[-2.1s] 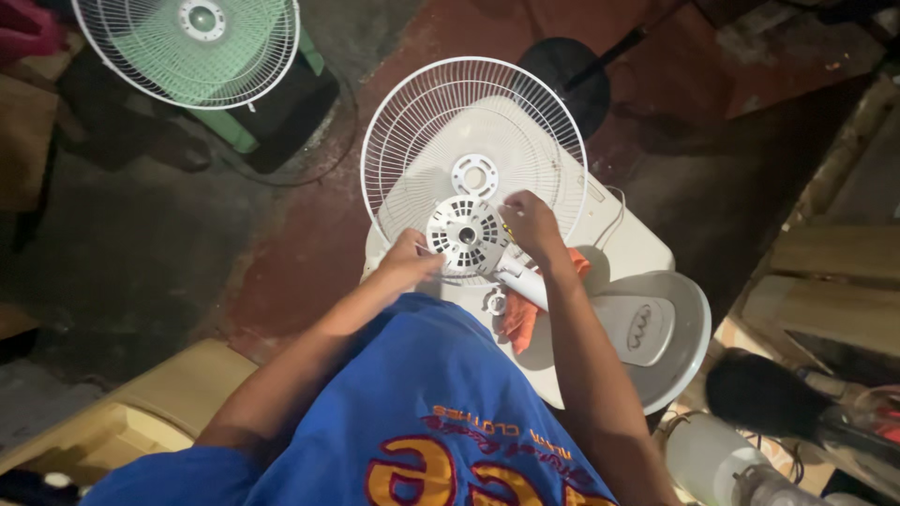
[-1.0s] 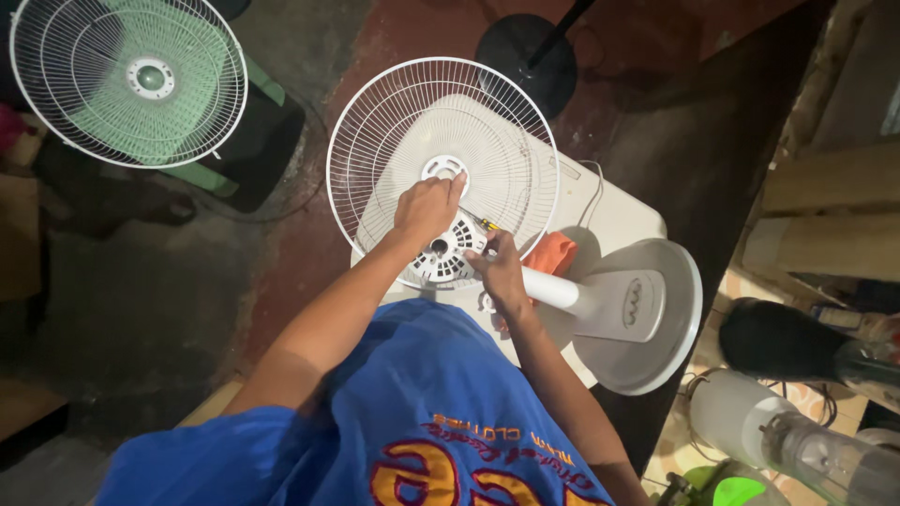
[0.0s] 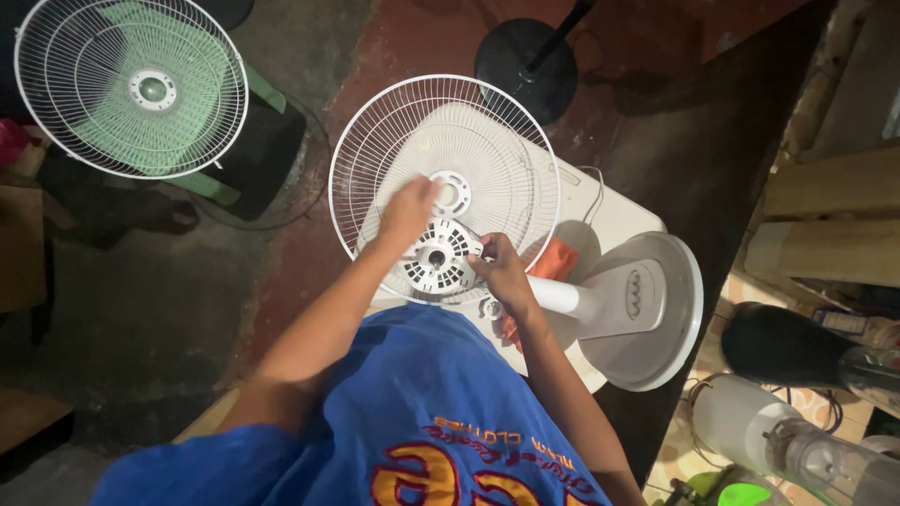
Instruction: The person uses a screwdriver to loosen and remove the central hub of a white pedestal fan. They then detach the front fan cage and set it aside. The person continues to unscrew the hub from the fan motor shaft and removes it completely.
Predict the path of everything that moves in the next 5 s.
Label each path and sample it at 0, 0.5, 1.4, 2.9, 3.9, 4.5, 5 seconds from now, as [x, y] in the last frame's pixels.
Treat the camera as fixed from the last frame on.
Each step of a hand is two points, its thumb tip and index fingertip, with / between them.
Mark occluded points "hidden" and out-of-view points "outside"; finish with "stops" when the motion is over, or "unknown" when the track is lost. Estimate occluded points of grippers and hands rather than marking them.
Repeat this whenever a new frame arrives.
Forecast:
white fan body with motor and base: [560, 297] [561, 296] [572, 292] [611, 258] [608, 243] [592, 235] [573, 200]
white wire fan cage with open hub: [446, 190] [448, 188] [444, 189] [335, 206] [324, 220] [316, 225] [302, 230]
yellow and black screwdriver: [474, 233] [474, 233] [474, 233] [474, 233] [474, 233] [474, 233] [360, 247]
left hand: [433, 182]/[430, 190] [361, 225]/[336, 222] [362, 233]/[367, 228] [270, 286]/[270, 281] [275, 314]/[274, 310] [271, 325]/[272, 320] [263, 331]/[265, 324]
right hand: [470, 256]/[480, 242] [484, 297]/[496, 253] [485, 285]/[489, 253] [523, 224]/[530, 203] [522, 233]/[532, 192] [543, 226]/[554, 202] [380, 250]/[376, 241]

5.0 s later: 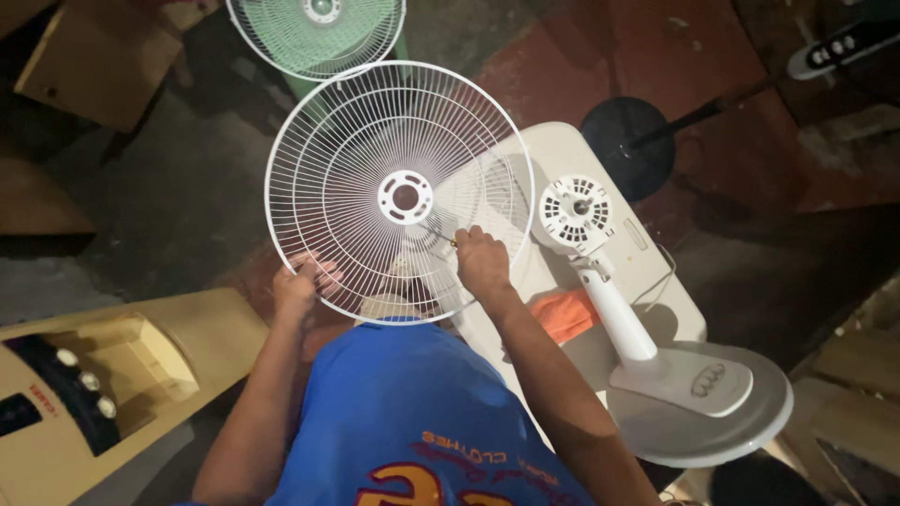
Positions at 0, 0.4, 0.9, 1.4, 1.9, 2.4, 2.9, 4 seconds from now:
white wire fan cage with open hub: [402, 194] [358, 155] outside outside outside outside outside outside
yellow and black screwdriver: [451, 240] [433, 211] [368, 82] outside outside outside [338, 2] [403, 180]
left hand: [312, 259]/[314, 254] [284, 231]/[286, 228] [222, 99]/[228, 95] outside outside outside outside/[199, 2] [379, 111]/[394, 116]
right hand: [460, 251]/[462, 242] [426, 218]/[430, 201] [333, 68]/[342, 47] outside outside outside outside [378, 168]/[399, 167]

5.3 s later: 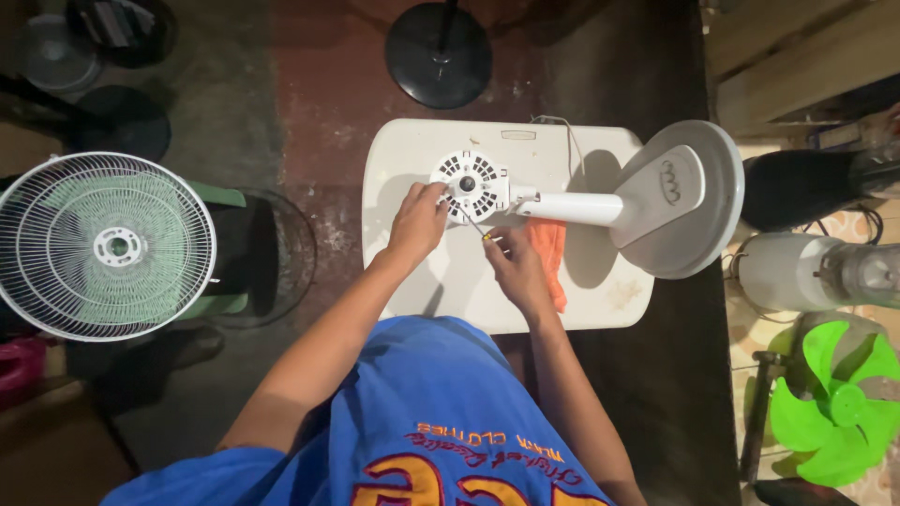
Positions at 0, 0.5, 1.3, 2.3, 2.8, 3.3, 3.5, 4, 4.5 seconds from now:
yellow and black screwdriver: [485, 236] [483, 281] [502, 255] [485, 221] [486, 220] [488, 223] [487, 222] [488, 219] [483, 216]
left hand: [445, 206]/[444, 188] [446, 183]/[438, 173] [453, 216]/[437, 203] [457, 217]/[444, 214] [459, 223]/[445, 218] [459, 223]/[447, 219] [457, 222]/[445, 218] [461, 226]/[449, 216] [458, 217]/[454, 220]
right hand: [485, 243]/[488, 237] [487, 288]/[488, 280] [507, 262]/[505, 256] [498, 224]/[482, 218] [490, 223]/[495, 220] [500, 226]/[486, 226] [504, 229]/[486, 224] [502, 226]/[486, 224] [487, 230]/[481, 222]

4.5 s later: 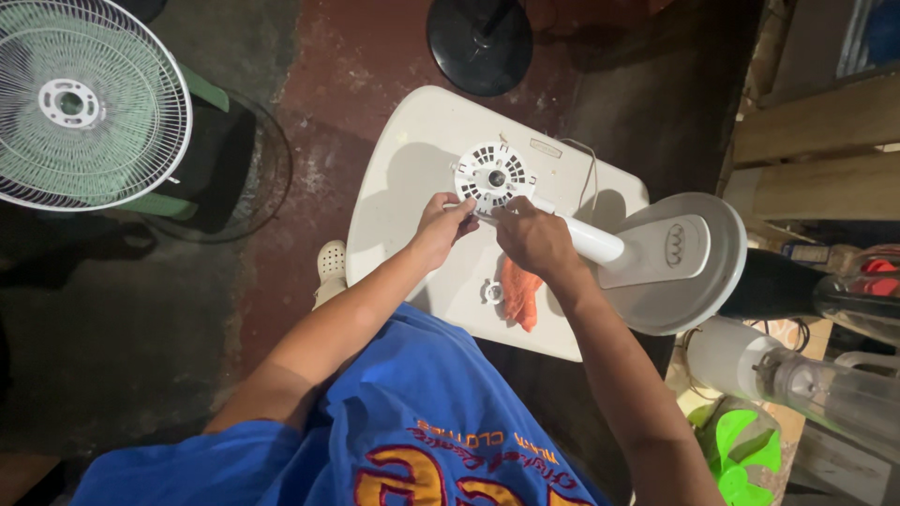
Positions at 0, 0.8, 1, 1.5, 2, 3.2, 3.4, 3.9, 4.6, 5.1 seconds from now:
white fan body with motor and base: [591, 240] [595, 241] [596, 242] [590, 242] [596, 237] [603, 246] [598, 246] [599, 252] [615, 238] [615, 238]
yellow and black screwdriver: [502, 212] [506, 226] [507, 229] [509, 237] hidden hidden hidden [504, 229] [511, 225] [525, 240]
left hand: [470, 201]/[463, 201] [474, 217]/[461, 200] [477, 216]/[454, 186] [474, 204]/[484, 152] [472, 216]/[489, 147] [485, 227]/[495, 157] [491, 227]/[496, 158] [489, 234]/[500, 158] [485, 214]/[500, 208] [516, 223]/[523, 213]
right hand: [502, 227]/[498, 218] [492, 214]/[502, 204] [494, 218]/[503, 201] [510, 239]/[502, 230] [521, 255]/[514, 236] [517, 231]/[512, 231] [513, 235]/[515, 237] [506, 234]/[505, 238] [508, 230]/[506, 222] [521, 249]/[522, 240]

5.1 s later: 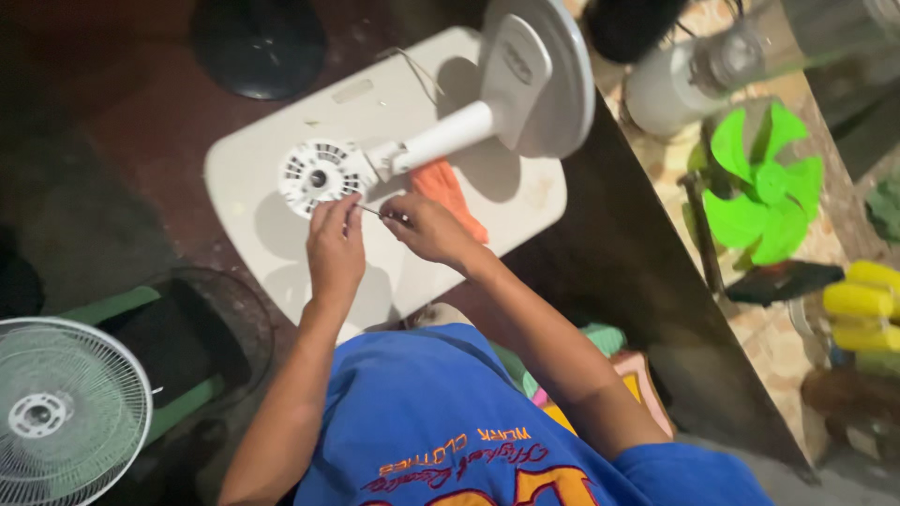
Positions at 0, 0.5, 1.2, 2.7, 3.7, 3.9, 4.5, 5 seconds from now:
white fan body with motor and base: [447, 135] [447, 135] [447, 135] [500, 180] [505, 146] stops
yellow and black screwdriver: [385, 215] [397, 250] [514, 292] [426, 230] [412, 226] [422, 232] [439, 236] [437, 231]
left hand: [357, 211]/[356, 198] [384, 244]/[372, 219] [510, 289]/[509, 255] [383, 208]/[359, 209] [405, 216]/[409, 216] [409, 212]/[412, 212] [428, 235]/[422, 233] [421, 211]/[418, 209]
right hand: [387, 225]/[385, 216] [394, 256]/[392, 245] [511, 305]/[512, 292] [431, 234]/[424, 227] [416, 222]/[416, 215] [420, 220]/[420, 216] [437, 218]/[439, 222] [435, 200]/[436, 202]

